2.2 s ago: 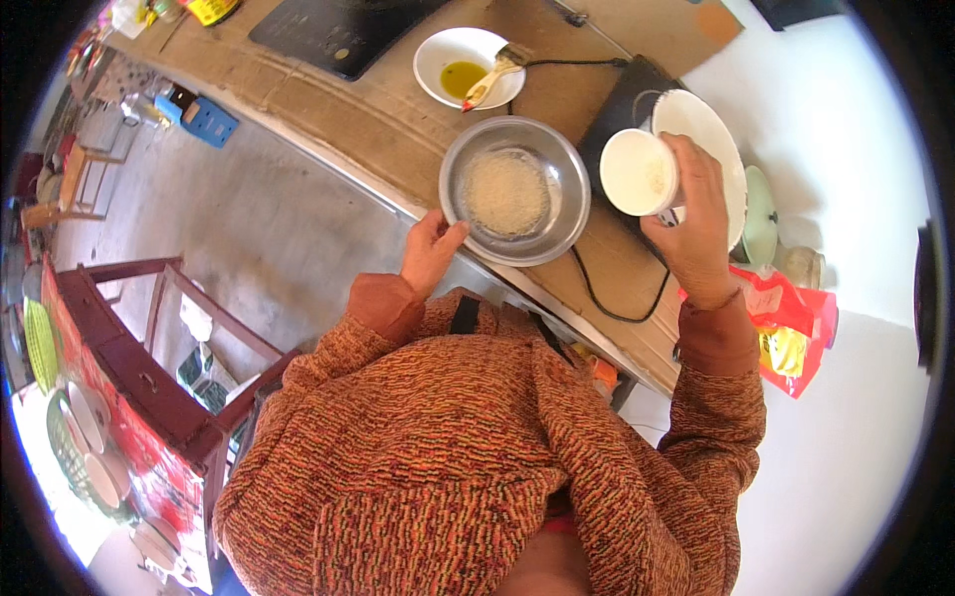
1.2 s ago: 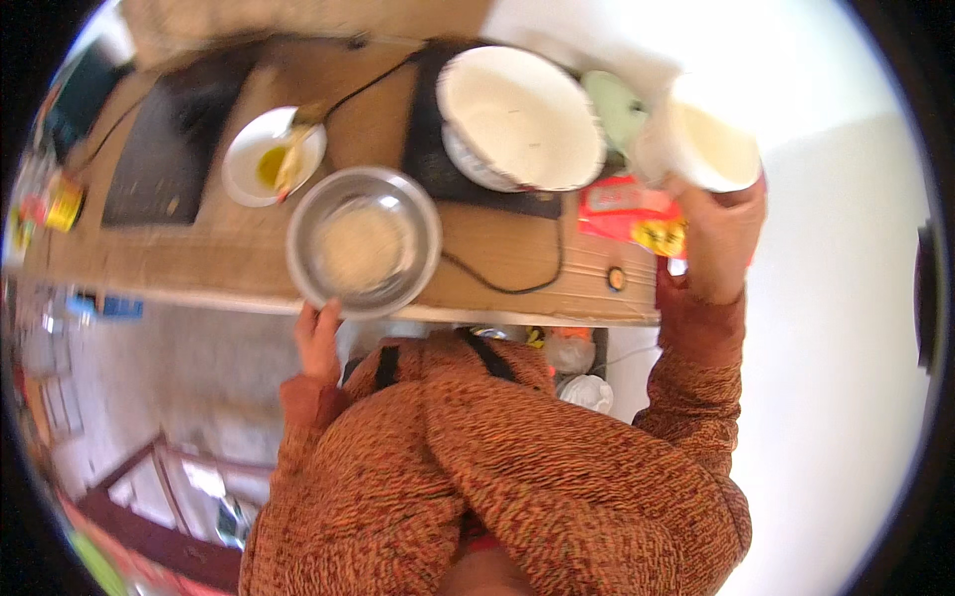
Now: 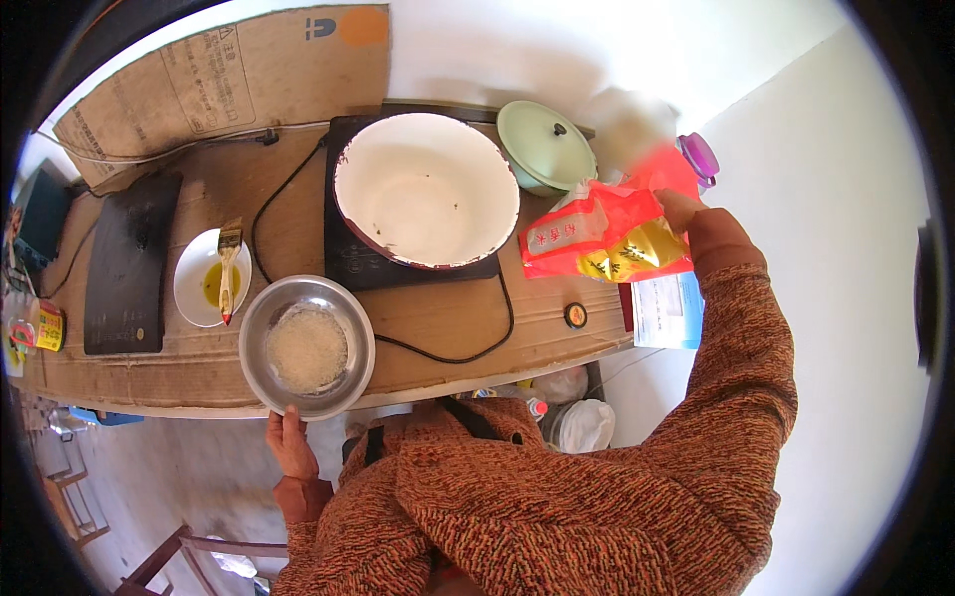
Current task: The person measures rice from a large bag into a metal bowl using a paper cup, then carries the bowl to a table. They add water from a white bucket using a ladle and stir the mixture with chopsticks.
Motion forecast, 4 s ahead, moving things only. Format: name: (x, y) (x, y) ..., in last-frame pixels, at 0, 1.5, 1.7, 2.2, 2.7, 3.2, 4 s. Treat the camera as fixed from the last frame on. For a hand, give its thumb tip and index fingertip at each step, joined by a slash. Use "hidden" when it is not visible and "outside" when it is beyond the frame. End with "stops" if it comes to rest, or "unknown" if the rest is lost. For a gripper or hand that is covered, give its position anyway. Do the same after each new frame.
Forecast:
metal bowl with rice: (306, 347) (303, 345) (305, 343) (316, 337) (319, 336) (309, 345) (265, 418)
white paper cup: hidden (708, 188) (705, 169) (356, 292) (284, 346) (379, 340) (459, 300)
left hand: (289, 407)/(290, 393) (288, 404)/(287, 389) (290, 403)/(289, 389) (305, 395)/(306, 385) (311, 391)/(309, 382) (302, 405)/(302, 392) (286, 487)/(276, 472)
right hand: (645, 218)/(643, 206) (695, 201)/(712, 173) (690, 193)/(708, 148) (427, 281)/(385, 224) (325, 314)/(289, 301) (400, 353)/(403, 284) (465, 310)/(467, 277)

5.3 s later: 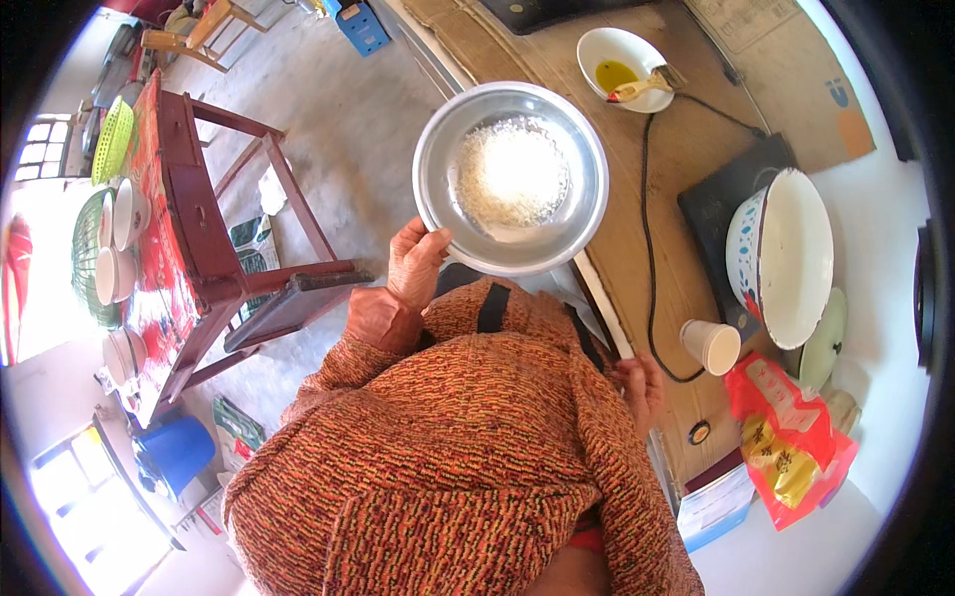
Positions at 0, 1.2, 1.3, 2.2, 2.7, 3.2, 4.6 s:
metal bowl with rice: (510, 179) (322, 119) (301, 109) (258, 72) (242, 33) (241, 1) (181, 18)
left hand: (442, 235)/(451, 219) (183, 241)/(167, 256) (188, 242)/(168, 251) (195, 252)/(174, 254) (201, 135)/(191, 133) (187, 79)/(181, 78) (165, 73)/(159, 77)
right hand: (638, 370)/(640, 352) (356, 132)/(359, 129) (333, 115)/(333, 117) (280, 60)/(282, 67) (253, 26)/(256, 31) outside (190, 4)/(191, 9)

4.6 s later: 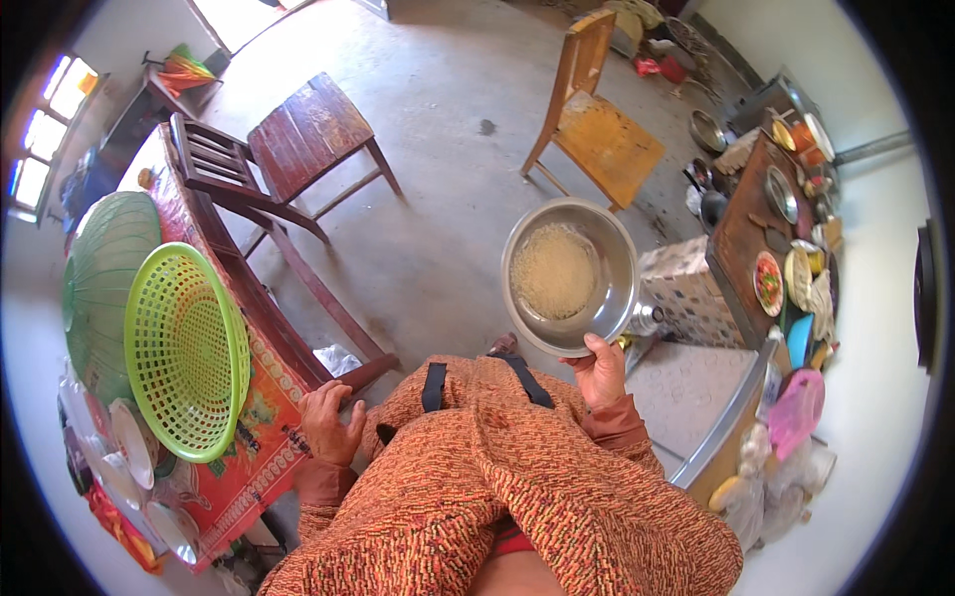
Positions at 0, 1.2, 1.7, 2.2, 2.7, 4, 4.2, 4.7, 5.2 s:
metal bowl with rice: (570, 277) (424, 63) (427, 13) outside outside outside outside (691, 21) (734, 40)
left hand: (357, 406)/(346, 391) (399, 85)/(407, 91) (409, 21)/(411, 33) outside outside outside outside (675, 2)/(677, 12) (724, 20)/(723, 31)
right hand: (592, 335)/(583, 316) (534, 44)/(530, 47) outside/(529, 1) outside outside (650, 24)/(652, 34) (668, 34)/(672, 42) (714, 49)/(712, 55) (735, 101)/(729, 104)

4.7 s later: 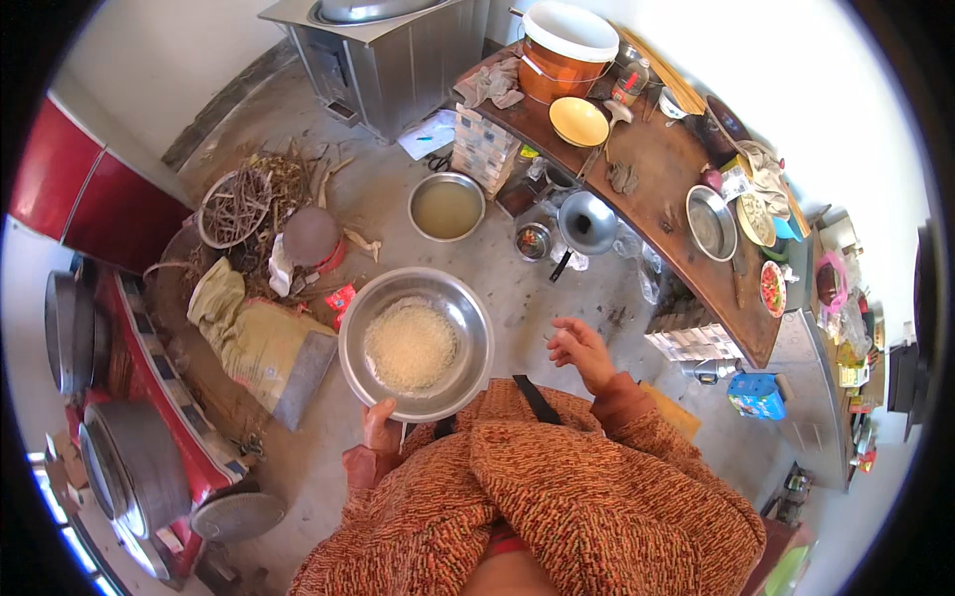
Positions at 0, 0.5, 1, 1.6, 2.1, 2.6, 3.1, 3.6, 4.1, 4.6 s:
metal bowl with rice: (415, 344) (431, 167) (439, 100) (449, 64) (486, 63) (547, 68) (577, 77) (645, 142) (644, 163) (649, 172)
yellow bowl: (579, 122) (579, 122) (579, 122) (578, 132) (575, 132) (579, 92) stops
left hand: (387, 402)/(387, 372) (379, 229)/(381, 219) (391, 149)/(393, 151) (406, 98)/(414, 108) (442, 88)/(445, 97) (502, 83)/(504, 94) (534, 73)/(535, 87) (499, 85)/(501, 95) (509, 61)/(504, 73) (542, 33)/(530, 42)
right hand: (561, 332)/(554, 324) (571, 243)/(561, 248) (585, 179)/(575, 188) (582, 166)/(574, 169) (583, 155)/(576, 162) (594, 107)/(575, 113) (597, 127)/(592, 127) (640, 172)/(635, 171) (643, 190)/(635, 191) (653, 196)/(642, 206)

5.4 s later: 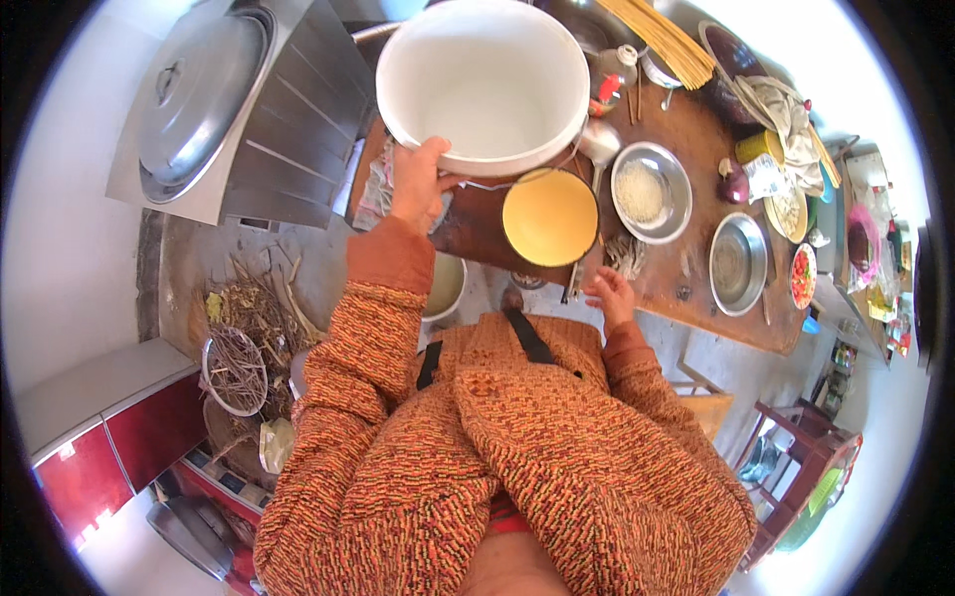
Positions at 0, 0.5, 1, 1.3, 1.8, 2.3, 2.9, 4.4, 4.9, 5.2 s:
long-handled metal water ladle: (379, 30) (379, 30) (379, 30) (379, 30) (379, 30) outside outside (551, 33) (478, 88) (476, 100)
left hand: (446, 142)/(443, 126) (451, 134)/(442, 120) (309, 206)/(311, 199) (313, 137)/(303, 129) (367, 46)/(342, 28) (389, 44)/(379, 40) (375, 46)/(355, 47) (428, 129)/(421, 124) (441, 138)/(429, 116) (440, 156)/(425, 129)
right hand: (598, 277)/(600, 270) (592, 279)/(593, 269) (549, 288)/(547, 277) (545, 327)/(540, 316) (573, 330)/(563, 323) (581, 331)/(572, 321) (573, 331)/(564, 321) (600, 255)/(621, 177) (593, 150)/(573, 114) (571, 146)/(567, 127)

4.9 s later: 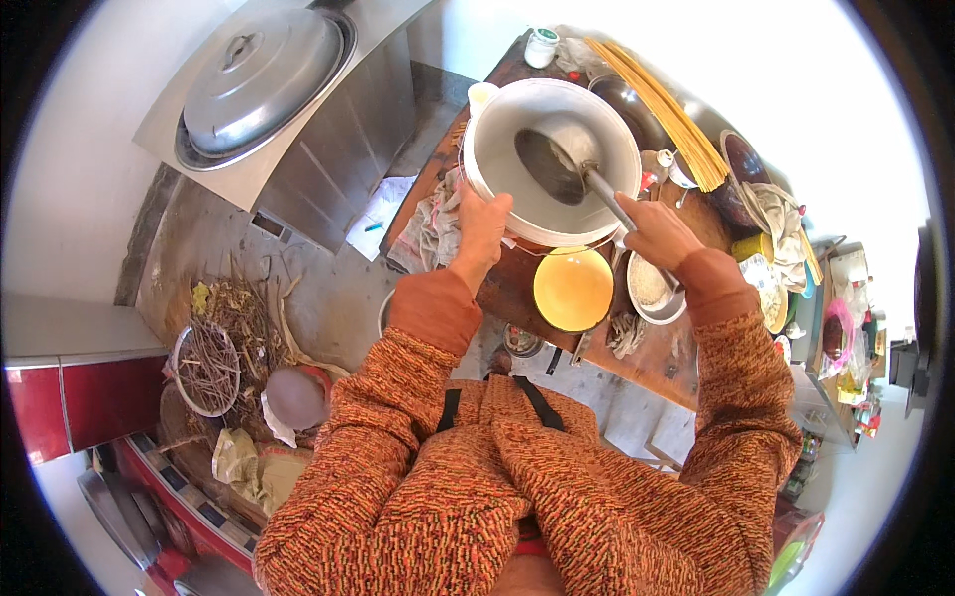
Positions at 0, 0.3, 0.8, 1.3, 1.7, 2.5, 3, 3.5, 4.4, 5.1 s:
long-handled metal water ladle: (561, 164) (553, 173) (544, 185) (564, 164) (632, 156) (712, 294) (713, 309) (711, 308) (713, 299) (716, 295)
right hand: (631, 234)/(620, 202) (612, 228)/(610, 211) (626, 235)/(605, 217) (668, 271)/(638, 229) (727, 343)/(707, 275) (704, 401)/(715, 365) (701, 393)/(713, 368) (701, 389)/(714, 366) (702, 381)/(717, 358) (702, 380)/(718, 354)

